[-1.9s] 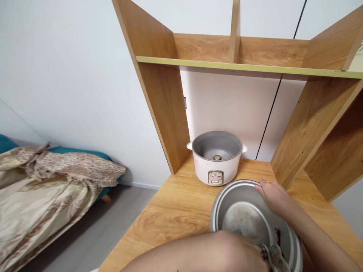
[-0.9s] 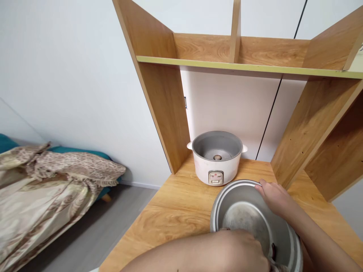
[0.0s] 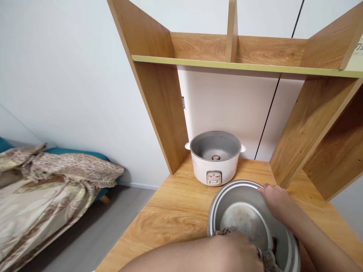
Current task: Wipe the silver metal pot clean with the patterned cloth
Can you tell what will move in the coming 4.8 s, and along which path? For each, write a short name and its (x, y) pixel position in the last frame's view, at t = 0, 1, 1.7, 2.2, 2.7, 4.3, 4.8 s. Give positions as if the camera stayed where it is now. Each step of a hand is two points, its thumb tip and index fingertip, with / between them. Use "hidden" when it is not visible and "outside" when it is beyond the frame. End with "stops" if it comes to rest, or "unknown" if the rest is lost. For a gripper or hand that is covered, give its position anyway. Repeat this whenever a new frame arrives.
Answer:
patterned cloth: (267, 258) (267, 258) (267, 263) (264, 266) (266, 256) (235, 231) (234, 229)
right hand: (261, 188)/(266, 197) (259, 189)/(263, 193) (259, 189)/(262, 193) (259, 188)/(262, 193) (259, 188)/(262, 193) (249, 262)/(241, 242) unknown

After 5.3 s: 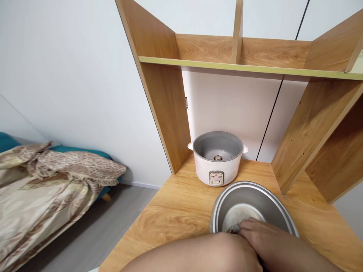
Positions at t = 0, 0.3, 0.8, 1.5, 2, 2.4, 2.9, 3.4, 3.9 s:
patterned cloth: (234, 229) (233, 229) (268, 263) (269, 263) (269, 267) (270, 262) (270, 261) (269, 261) (268, 268)
right hand: (249, 254)/(237, 248) (247, 248)/(236, 245) (258, 192)/(255, 191) (260, 192)/(259, 192) stops

